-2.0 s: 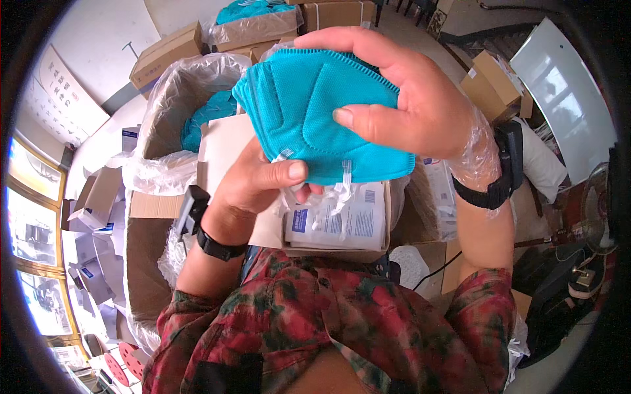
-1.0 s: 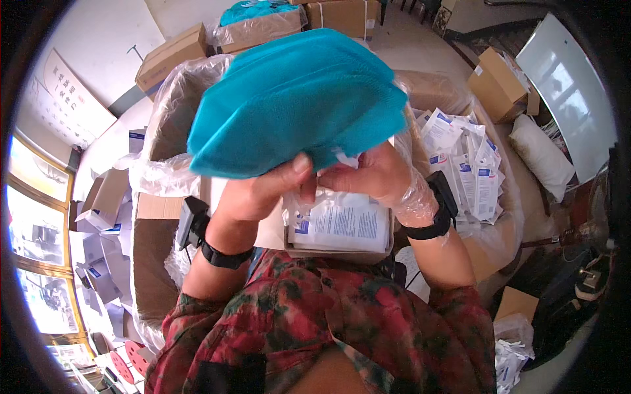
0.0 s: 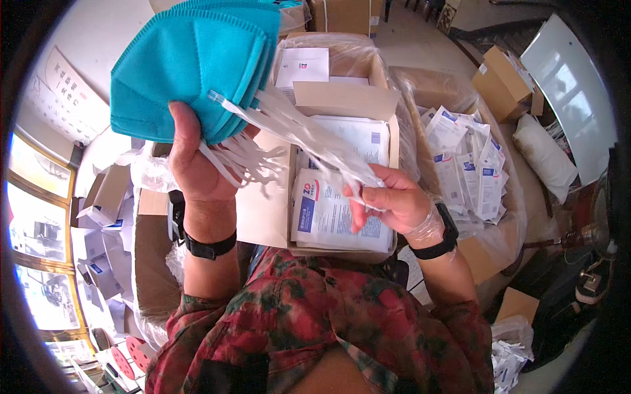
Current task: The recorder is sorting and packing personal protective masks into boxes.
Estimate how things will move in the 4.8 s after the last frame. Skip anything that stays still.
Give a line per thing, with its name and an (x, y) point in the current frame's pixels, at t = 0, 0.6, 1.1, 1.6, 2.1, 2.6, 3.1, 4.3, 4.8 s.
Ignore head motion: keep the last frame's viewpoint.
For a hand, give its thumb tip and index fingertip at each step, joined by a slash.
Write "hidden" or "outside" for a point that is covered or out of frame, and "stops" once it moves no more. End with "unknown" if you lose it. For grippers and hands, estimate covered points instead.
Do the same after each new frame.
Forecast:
stack of teal folded masks: (195, 71) (216, 87) (261, 146) (339, 265) (336, 261) (345, 274) (342, 285) (341, 285) (345, 300)
left hand: (163, 108)/(216, 69) (189, 118)/(273, 91) (189, 163)/(265, 133) (302, 252)/(318, 236) (291, 259)/(318, 230) (301, 261)/(321, 240) (299, 271)/(324, 250) (297, 267)/(319, 244) (310, 267)/(316, 253)
right hand: (366, 192)/(344, 186) (358, 197)/(337, 195) (362, 218)/(343, 210) (344, 226)/(322, 205) (370, 219)/(358, 199) (346, 226)/(337, 214) (347, 238)/(343, 225) (345, 232)/(337, 223) (355, 256)/(347, 242)

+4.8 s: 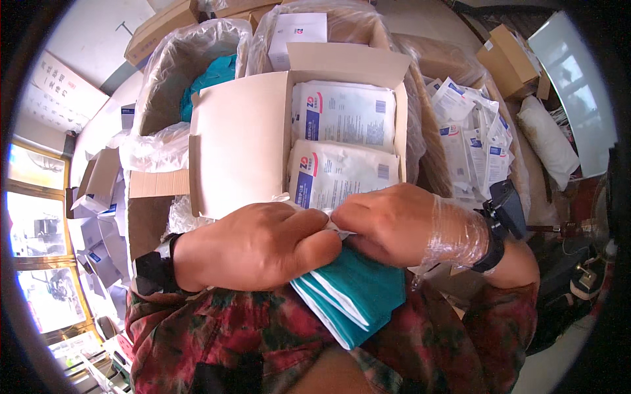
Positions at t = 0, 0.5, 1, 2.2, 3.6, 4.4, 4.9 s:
stack of teal folded masks: (347, 294) (329, 287) (217, 187) (316, 278) (306, 242) (161, 117) (172, 111)
left hand: (308, 256)/(314, 242) (277, 262)/(305, 230) (199, 203)/(188, 175) (276, 247)/(304, 234) (270, 216)/(287, 175) (158, 145)/(151, 118) (147, 161)/(201, 116)
right hand: (358, 242)/(349, 226) (389, 267)/(394, 255) (472, 258)/(472, 257) (341, 212)/(341, 201) (371, 222)/(386, 210) (472, 186)/(472, 207) (328, 152)/(313, 172)

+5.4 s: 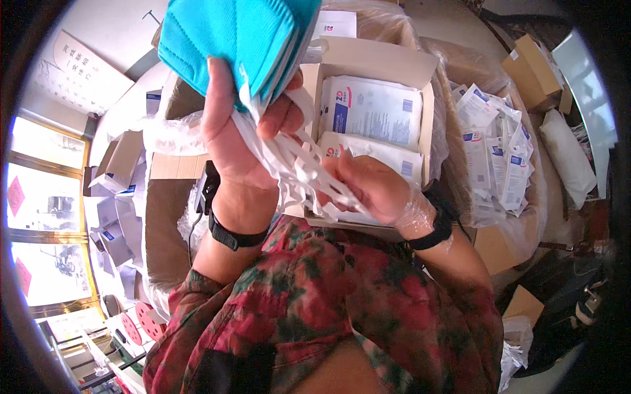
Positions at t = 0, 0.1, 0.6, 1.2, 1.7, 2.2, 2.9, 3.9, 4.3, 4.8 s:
stack of teal folded masks: (237, 44) (236, 44) (224, 43) (227, 56) (310, 213) (191, 108) (328, 65) (205, 95) (282, 73) (270, 39)
left hand: (206, 64)/(274, 42) (205, 61)/(275, 43) (194, 55)/(255, 38) (182, 89)/(203, 75) (272, 202)/(284, 168) (192, 128)/(190, 111) (288, 66)/(310, 62) (207, 105)/(207, 85) (239, 67)/(263, 50) (224, 53)/(275, 43)
right hand: (337, 156)/(319, 198) (335, 168)/(315, 197) (321, 196)/(313, 208) (375, 205)/(375, 222) (429, 236)/(435, 233) (515, 216)/(516, 232) (381, 105)/(339, 142) (540, 174)/(537, 189) (424, 109)/(404, 130) (343, 146)/(308, 188)

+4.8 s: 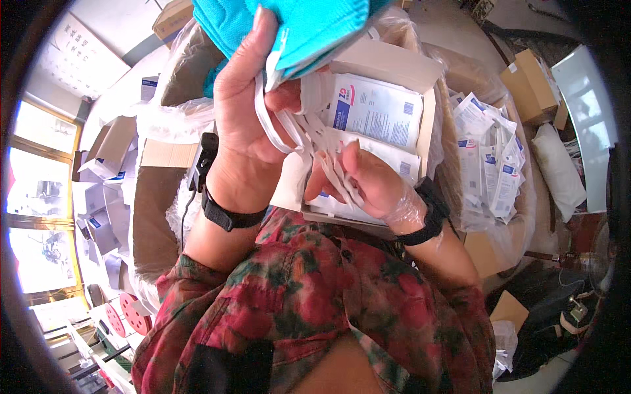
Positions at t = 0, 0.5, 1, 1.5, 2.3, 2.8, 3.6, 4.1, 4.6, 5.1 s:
stack of teal folded masks: (291, 28) (263, 26) (235, 23) (324, 230) (171, 90) (252, 123) (288, 133) (299, 143) (342, 182) (456, 99)
left hand: (244, 36)/(295, 33) (231, 31)/(286, 21) (214, 35)/(266, 18) (292, 195)/(305, 157) (175, 117)/(167, 95) (260, 151)/(250, 119) (292, 158)/(287, 137) (294, 170)/(295, 150) (343, 184)/(351, 139) (277, 125)/(277, 100)
right hand: (351, 141)/(310, 181) (327, 172)/(317, 173) (318, 186)/(309, 201) (386, 203)/(388, 226) (441, 237)/(437, 258) (349, 221)/(341, 215) (470, 248)/(468, 245) (465, 239)/(461, 237) (396, 199)/(406, 139) (495, 100)/(486, 78)

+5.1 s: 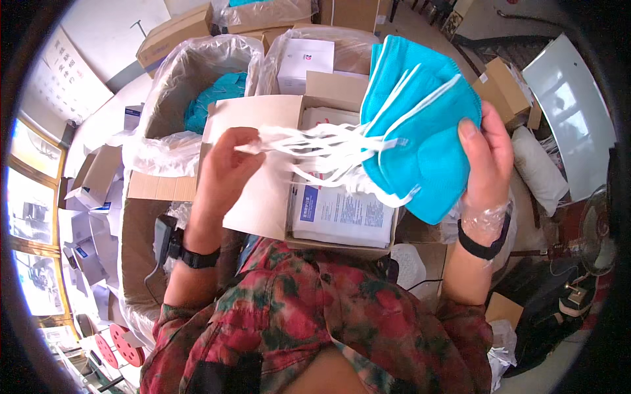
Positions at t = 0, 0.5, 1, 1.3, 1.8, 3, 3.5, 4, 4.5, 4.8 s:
stack of teal folded masks: (419, 126) (367, 172) (345, 160) (327, 191) (327, 265) (323, 185) (294, 274) (288, 160) (305, 163) (314, 194)
bunch of white elastic straps: hidden hidden hidden hidden hidden (349, 214) (417, 323) (379, 180) (349, 203) (350, 219)
left hand: (259, 160)/(258, 136) (338, 204)/(369, 178) (310, 179)/(328, 152) (299, 202)/(309, 175) (299, 291)/(306, 277) (308, 215)/(310, 190) (241, 300)/(252, 282) (281, 177)/(269, 164) (288, 189)/(273, 178) (312, 215)/(309, 192)
right hand: (455, 122)/(446, 103) (392, 133)/(372, 122) (345, 223)/(337, 198) (370, 235)/(369, 226) (376, 341)/(373, 332) (351, 238)/(349, 225) (427, 343)/(424, 330) (370, 170)/(361, 163) (338, 224)/(334, 210) (341, 261)/(345, 236)

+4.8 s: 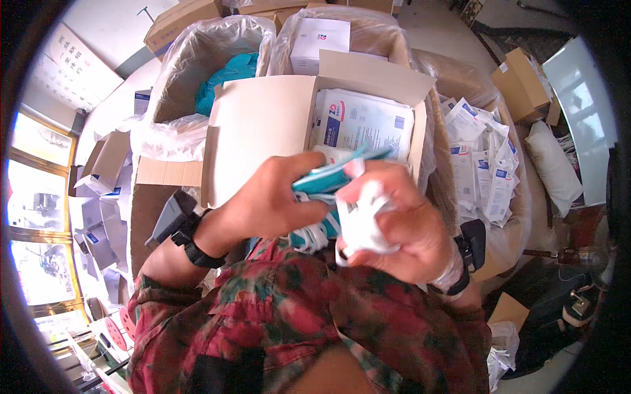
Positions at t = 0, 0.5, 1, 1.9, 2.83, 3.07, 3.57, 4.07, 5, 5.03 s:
stack of teal folded masks: (325, 187) (328, 285) (292, 138) (361, 158) (334, 262) (306, 273) (295, 270) (328, 132) (341, 158) (340, 162)
bunch of white elastic straps: (363, 219) (401, 338) (435, 206) (388, 140) (348, 332) (404, 360) (430, 364) (422, 197) (403, 165) (399, 177)
left hand: (323, 209)/(320, 184) (288, 306)/(286, 296) (273, 158)/(272, 129) (328, 170)/(354, 156) (303, 277)/(315, 264) (263, 296)/(265, 288) (247, 293)/(247, 284) (288, 173)/(290, 150) (316, 191)/(330, 166) (310, 202)/(326, 176)
right hand: (351, 264)/(356, 238) (399, 367)/(388, 347) (427, 219)/(415, 185) (394, 143)/(363, 131) (359, 362)/(356, 345) outside/(403, 382) outside/(427, 379) (431, 218)/(408, 178) (377, 191)/(379, 164) (371, 203)/(381, 180)

